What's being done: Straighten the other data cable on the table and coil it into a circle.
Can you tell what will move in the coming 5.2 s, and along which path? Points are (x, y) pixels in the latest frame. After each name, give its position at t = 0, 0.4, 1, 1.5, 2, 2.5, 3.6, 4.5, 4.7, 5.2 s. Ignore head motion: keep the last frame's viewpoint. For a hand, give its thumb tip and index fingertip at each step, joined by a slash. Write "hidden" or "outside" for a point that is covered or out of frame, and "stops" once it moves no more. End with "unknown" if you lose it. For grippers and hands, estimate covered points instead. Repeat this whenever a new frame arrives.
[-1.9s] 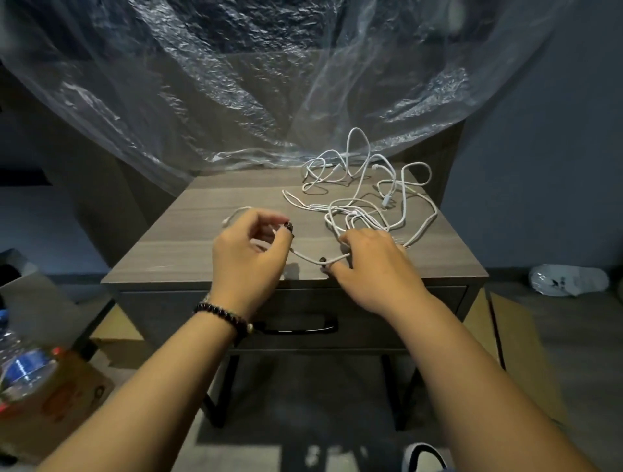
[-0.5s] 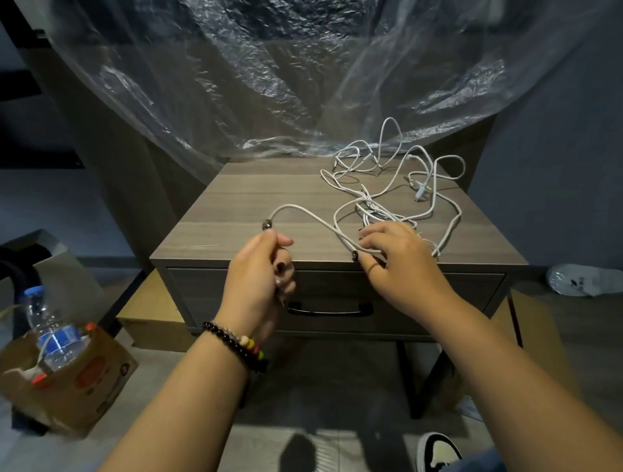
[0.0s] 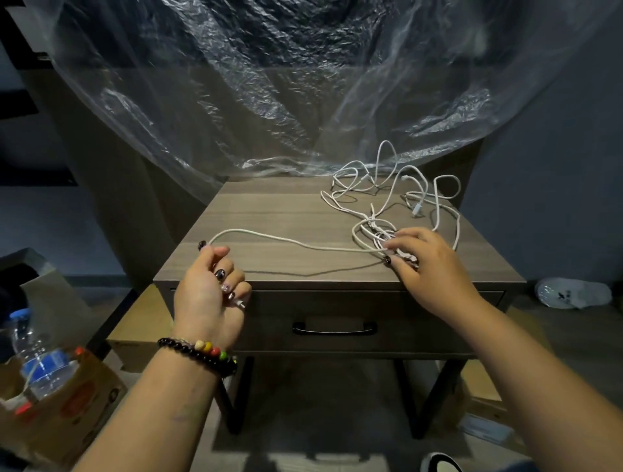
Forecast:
off-white data cable: (316, 247) (290, 235) (281, 237) (304, 257) (296, 276) (289, 308) (315, 262) (289, 258) (279, 278) (320, 296)
left hand: (218, 246)/(224, 252) (220, 254)/(235, 254) (245, 249)/(267, 239) (290, 250)/(298, 237) (284, 252)/(293, 242) (235, 250)/(249, 245) (287, 270)/(300, 288) (237, 259)/(250, 275) (251, 259)/(267, 278) (308, 282)/(314, 312)
right hand: (390, 257)/(380, 244) (358, 243)/(359, 205) (324, 275)/(312, 269) (334, 285)/(314, 278) (319, 300)/(307, 290) (332, 303)/(323, 304) (355, 295)/(357, 278) (368, 230)/(371, 222) (364, 284)/(364, 272) (351, 273)/(342, 270)

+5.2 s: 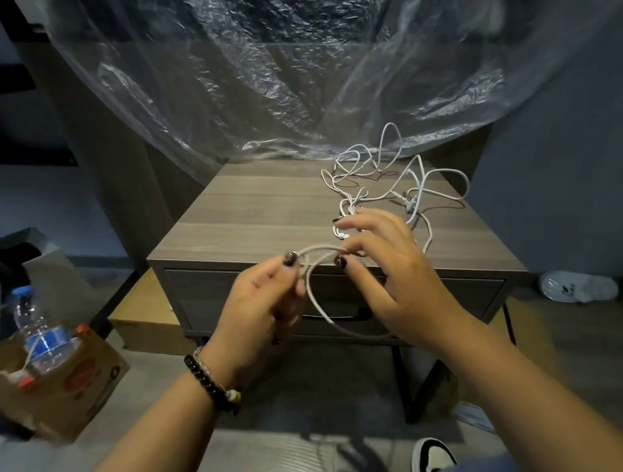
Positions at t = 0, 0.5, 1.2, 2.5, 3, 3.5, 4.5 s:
off-white data cable: (311, 277) (298, 241) (275, 282) (252, 314) (283, 302) (281, 299) (300, 293)
left hand: (298, 263)/(303, 293) (266, 240)/(298, 242) (256, 238)/(293, 264) (208, 220)/(239, 249) (281, 251)/(304, 291) (288, 252)/(304, 290) (286, 251)/(319, 310)
right hand: (345, 256)/(336, 253) (330, 269)/(320, 267) (302, 304)/(301, 310) (325, 296)/(325, 302) (317, 281)/(321, 290) (356, 254)/(359, 251) (328, 275)/(320, 268)

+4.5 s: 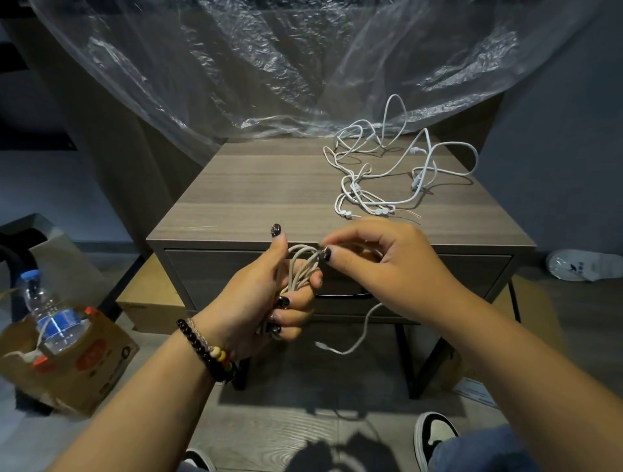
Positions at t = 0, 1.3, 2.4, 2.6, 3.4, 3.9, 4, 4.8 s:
off-white data cable: (300, 270) (286, 247) (271, 260) (255, 259) (217, 282) (274, 283) (282, 287) (305, 275)
left hand: (286, 227)/(319, 286) (283, 225)/(308, 259) (253, 212)/(299, 253) (229, 209)/(272, 243) (170, 193)/(211, 232) (270, 220)/(291, 266) (284, 226)/(310, 272) (309, 236)/(336, 287)
right hand: (328, 251)/(320, 244) (329, 250)/(322, 249) (300, 281)/(286, 280) (300, 285)/(279, 279) (333, 277)/(330, 287) (319, 274)/(309, 270) (320, 271)/(311, 268) (328, 259)/(323, 259)

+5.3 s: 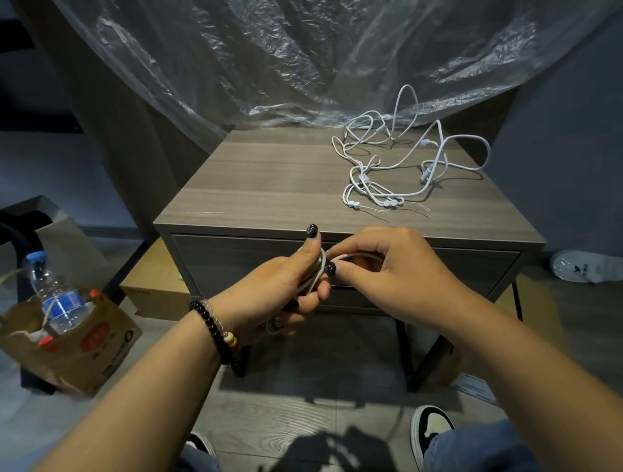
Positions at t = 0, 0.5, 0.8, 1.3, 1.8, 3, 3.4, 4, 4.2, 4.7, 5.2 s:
off-white data cable: (314, 274) (317, 281) (316, 283) (326, 287) (275, 244) (292, 259) (279, 245) (243, 240) (243, 246) (241, 242) (277, 259)
left hand: (323, 229)/(327, 295) (323, 229)/(344, 306) (321, 225)/(373, 280) (332, 248)/(346, 298) (273, 198)/(295, 233) (290, 214)/(316, 242) (264, 199)/(298, 223) (232, 192)/(255, 213) (245, 188)/(256, 212) (225, 195)/(255, 214) (270, 206)/(297, 233)
right hand: (333, 262)/(321, 255) (327, 265)/(314, 248) (331, 263)/(324, 259) (336, 260)/(332, 258) (379, 209)/(366, 207) (330, 275)/(308, 254) (322, 274)/(301, 260) (299, 303)/(276, 295) (305, 301)/(293, 305) (328, 299)/(318, 292) (331, 276)/(326, 267)

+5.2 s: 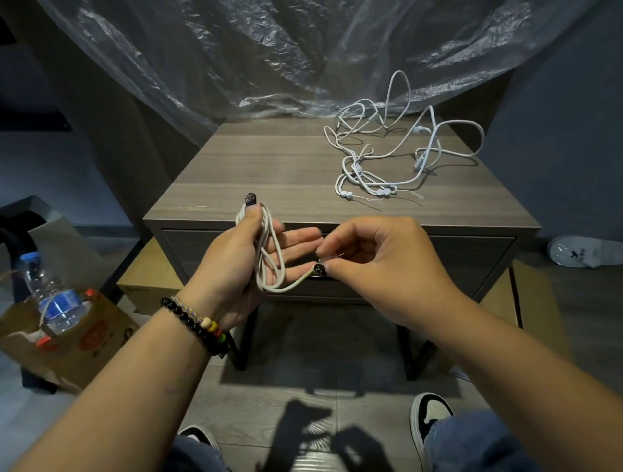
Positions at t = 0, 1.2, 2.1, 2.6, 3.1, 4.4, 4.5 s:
off-white data cable: (268, 251) (300, 260) (275, 209) (248, 203) (246, 205) (309, 236) (315, 241)
white beaded cord tie: (375, 187) (375, 187) (375, 185) (326, 183) (300, 238) (349, 199) (346, 207)
left hand: (259, 198)/(287, 225) (300, 206)/(331, 249) (305, 202)/(315, 211) (279, 200)/(288, 211) (295, 213)/(281, 209) (275, 192)/(374, 219) (280, 196)/(385, 227)
right hand: (323, 267)/(317, 258) (335, 234)/(338, 212) (355, 174)/(359, 179) (338, 176)/(329, 177) (320, 236)/(314, 243) (336, 233)/(332, 215) (333, 243)/(328, 228)

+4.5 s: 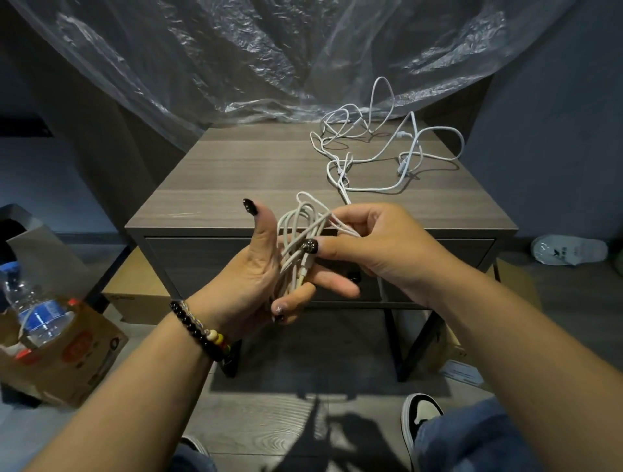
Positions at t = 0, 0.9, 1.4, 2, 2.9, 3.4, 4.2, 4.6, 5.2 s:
off-white data cable: (296, 247) (312, 236) (289, 203) (323, 207) (323, 206) (316, 201) (353, 283) (352, 278) (347, 288)
white beaded cord tie: (326, 213) (359, 204) (351, 170) (298, 212) (293, 215) (295, 223) (331, 247) (339, 244) (337, 246)
left hand: (261, 203)/(366, 232) (302, 234)/(336, 271) (275, 209)/(310, 232) (308, 233)/(318, 258) (292, 215)/(326, 228) (288, 208)/(312, 226) (326, 253)/(318, 292) (329, 263)/(308, 292) (328, 269)/(326, 285)
right hand: (315, 249)/(311, 233) (331, 233)/(328, 228) (365, 180)/(347, 195) (317, 218)/(318, 243) (309, 227)/(313, 250) (306, 226)/(306, 248) (346, 225)/(334, 219) (354, 226)/(345, 205) (347, 222)/(346, 200)

